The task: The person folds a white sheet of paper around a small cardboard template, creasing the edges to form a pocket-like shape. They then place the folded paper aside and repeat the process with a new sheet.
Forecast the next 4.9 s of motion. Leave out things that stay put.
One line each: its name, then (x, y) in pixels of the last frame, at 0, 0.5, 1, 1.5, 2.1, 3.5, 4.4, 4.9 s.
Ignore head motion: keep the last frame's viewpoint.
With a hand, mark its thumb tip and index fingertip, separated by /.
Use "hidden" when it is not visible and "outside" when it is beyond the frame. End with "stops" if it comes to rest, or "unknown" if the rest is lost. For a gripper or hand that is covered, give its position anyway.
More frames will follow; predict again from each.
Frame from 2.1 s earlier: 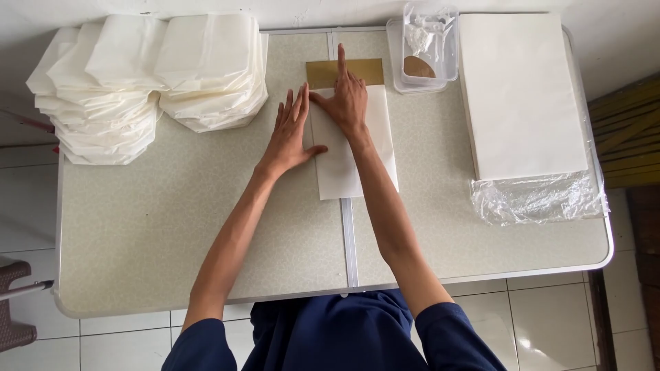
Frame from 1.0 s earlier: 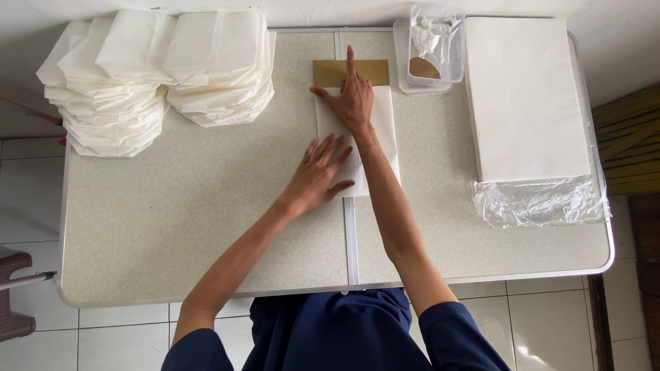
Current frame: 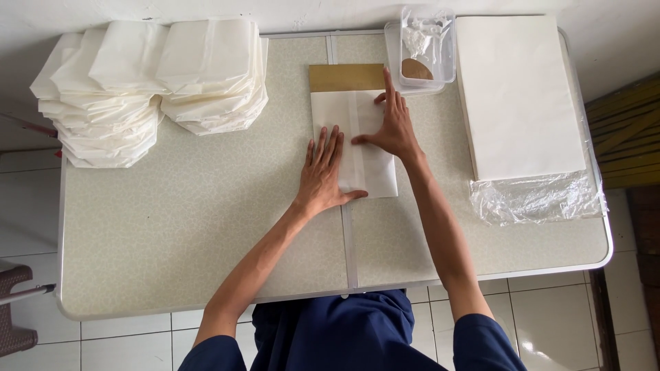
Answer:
white folded paper sheet: (354, 143) (354, 144) (352, 142) (353, 142) (352, 145) (338, 134) stops
brown cardboard template: (348, 77) (347, 77) (343, 77) (344, 76) (346, 78) (335, 66) stops
left hand: (367, 198)/(343, 135) (368, 196)/(361, 145) (370, 194)/(362, 144) (371, 201)/(343, 135) (350, 168)/(350, 144) (323, 152)/(323, 133) (316, 150)/(327, 140) (315, 149)/(327, 140)
right hand: (346, 144)/(386, 64) (343, 102)/(390, 52) (347, 93)/(385, 51) (345, 120)/(385, 53) (376, 128)/(383, 95) (360, 193)/(342, 136) (359, 182)/(337, 147) (371, 175)/(339, 146)

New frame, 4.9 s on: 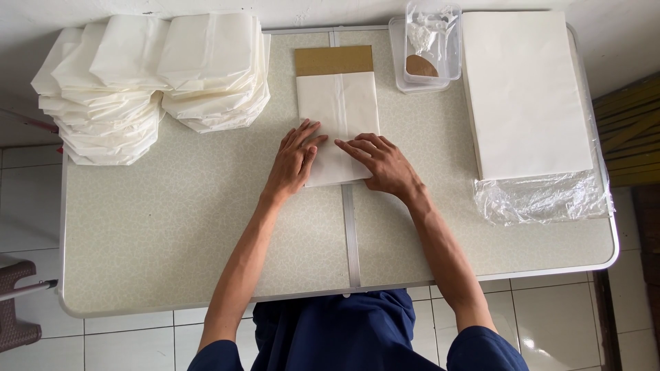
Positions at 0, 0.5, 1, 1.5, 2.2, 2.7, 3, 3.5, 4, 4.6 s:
white folded paper sheet: (338, 130) (342, 131) (345, 145) (344, 145) (339, 148) (337, 148) (337, 149) (337, 151) (342, 152) (344, 151)
brown cardboard template: (334, 61) (334, 64) (341, 80) (344, 80) (338, 82) (334, 83) (335, 85) (331, 87) (338, 89) (336, 88)
left hand: (315, 147)/(328, 137) (319, 150)/(329, 143) (334, 167)/(329, 160) (328, 159)/(325, 160) (330, 150)/(322, 158) (329, 145)/(325, 154) (327, 143)/(324, 153) (330, 136)/(324, 150) (338, 146)/(334, 140) (306, 133)/(331, 133)
right hand: (372, 172)/(340, 144) (370, 164)/(348, 132) (359, 159)/(355, 121) (363, 171)/(356, 126) (353, 151)/(345, 128) (350, 148)/(354, 119) (345, 143)/(349, 119) (346, 137)/(348, 119) (357, 134)/(354, 122) (347, 142)/(360, 105)

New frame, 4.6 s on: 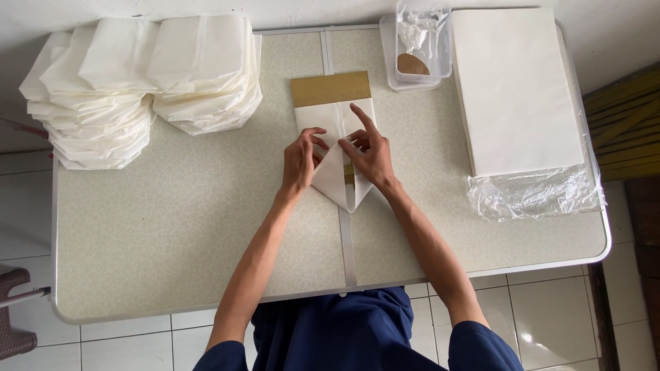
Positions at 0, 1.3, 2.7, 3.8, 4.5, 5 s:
left hand: (301, 135)/(326, 134) (341, 139)/(339, 141) (341, 134)/(338, 136) stops
right hand: (342, 143)/(354, 106) (346, 146)/(355, 108) (382, 67)/(420, 36) (342, 148)/(343, 130) stops

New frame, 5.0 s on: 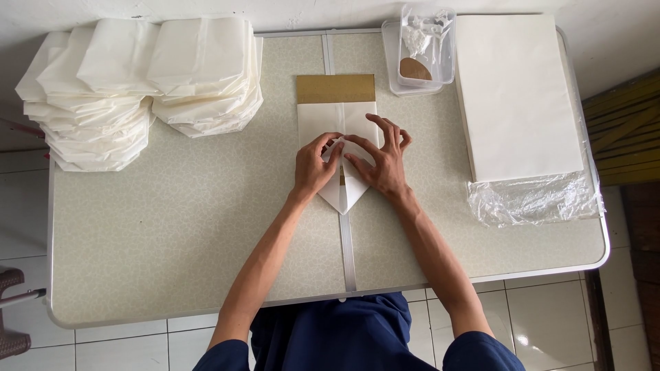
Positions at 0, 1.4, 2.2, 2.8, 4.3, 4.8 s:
right hand: (345, 153)/(346, 136) (346, 152)/(348, 137) (350, 152)/(352, 126) (351, 152)/(348, 136) (349, 143)/(358, 119) (351, 140)/(347, 116)

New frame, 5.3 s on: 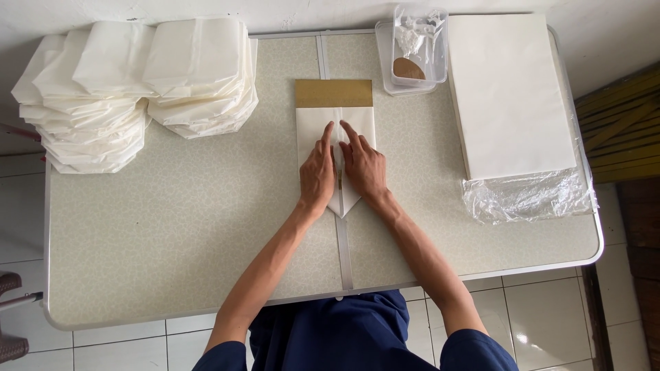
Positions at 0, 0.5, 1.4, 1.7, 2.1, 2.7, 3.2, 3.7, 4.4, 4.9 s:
white folded paper sheet: (337, 157) (336, 155) (336, 151) (335, 150) (336, 150) (335, 147) stops
brown cardboard template: (334, 94) (330, 91) (330, 87) (329, 86) (331, 87) (326, 84) stops
left hand: (330, 150)/(330, 120) (318, 147)/(315, 124) (334, 153)/(328, 158) (330, 157)/(327, 163) (333, 188)/(329, 158) (340, 193)/(329, 152) (354, 211)/(327, 149) (347, 196)/(326, 148) (333, 178)/(327, 147) (352, 197)/(328, 147)
right hand: (342, 143)/(340, 122) (346, 149)/(344, 121) (346, 144)/(347, 119) (339, 145)/(348, 115) (353, 187)/(350, 135) (345, 193)/(342, 140) (343, 202)/(339, 141) (340, 207)/(339, 134) (339, 201)/(341, 133) (340, 193)/(348, 127)

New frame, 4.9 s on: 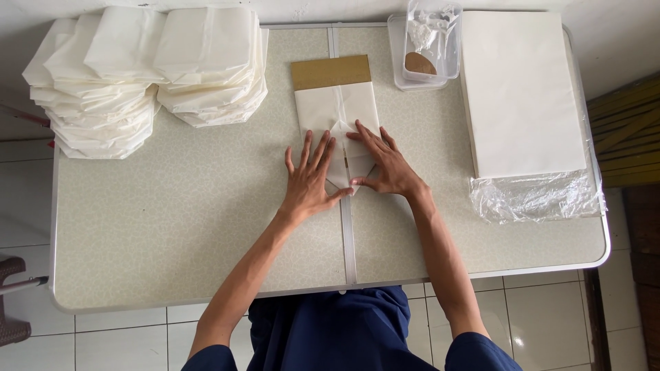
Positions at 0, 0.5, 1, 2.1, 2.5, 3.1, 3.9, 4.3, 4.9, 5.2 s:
brown cardboard template: (331, 72) (330, 87) (337, 85) stops
left hand: (356, 192)/(334, 140) (358, 187)/(347, 158) (355, 178)/(346, 157) (348, 170)/(347, 157) (348, 171)/(347, 156) (344, 169)/(344, 157) (343, 168)/(345, 155) (342, 167)/(344, 154) (329, 161)/(320, 130) (333, 164)/(329, 146)
right hand: (345, 188)/(356, 120) (348, 156)/(345, 135) (349, 154)/(343, 136) (350, 153)/(349, 137) (341, 171)/(339, 138) (343, 161)/(338, 138) (344, 152)/(344, 124) (344, 151)/(346, 121) (361, 157)/(366, 115) (357, 159)/(363, 120)

